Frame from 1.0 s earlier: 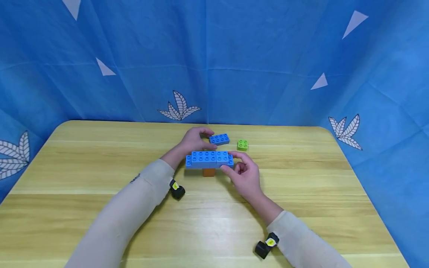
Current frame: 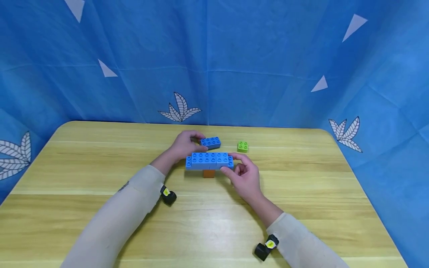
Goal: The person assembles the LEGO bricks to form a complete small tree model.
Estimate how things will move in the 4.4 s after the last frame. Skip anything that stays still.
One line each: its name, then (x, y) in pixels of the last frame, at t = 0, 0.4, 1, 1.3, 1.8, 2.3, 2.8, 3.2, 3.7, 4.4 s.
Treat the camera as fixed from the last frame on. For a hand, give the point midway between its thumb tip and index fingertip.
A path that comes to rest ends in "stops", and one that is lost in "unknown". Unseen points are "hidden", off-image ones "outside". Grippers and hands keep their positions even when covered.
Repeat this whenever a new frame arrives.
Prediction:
blue 2x4 LEGO brick: (210, 143) (197, 143) (193, 140) (202, 143) (208, 150) (211, 154) stops
left hand: (208, 142) (195, 144) (190, 143) (197, 144) (203, 150) (206, 154) stops
right hand: (227, 161) (226, 161) (227, 161) (226, 161) (227, 161) (227, 161) (229, 155) (221, 152) (219, 155) (218, 155)

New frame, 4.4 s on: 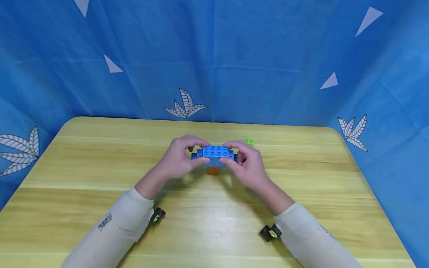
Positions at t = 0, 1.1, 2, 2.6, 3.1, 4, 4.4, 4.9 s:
lime green 2x2 LEGO brick: (249, 143) (249, 143) (248, 143) (241, 138) (230, 140) (220, 147) stops
right hand: (223, 153) (251, 146) (248, 142) (242, 138) (231, 141) (219, 148) stops

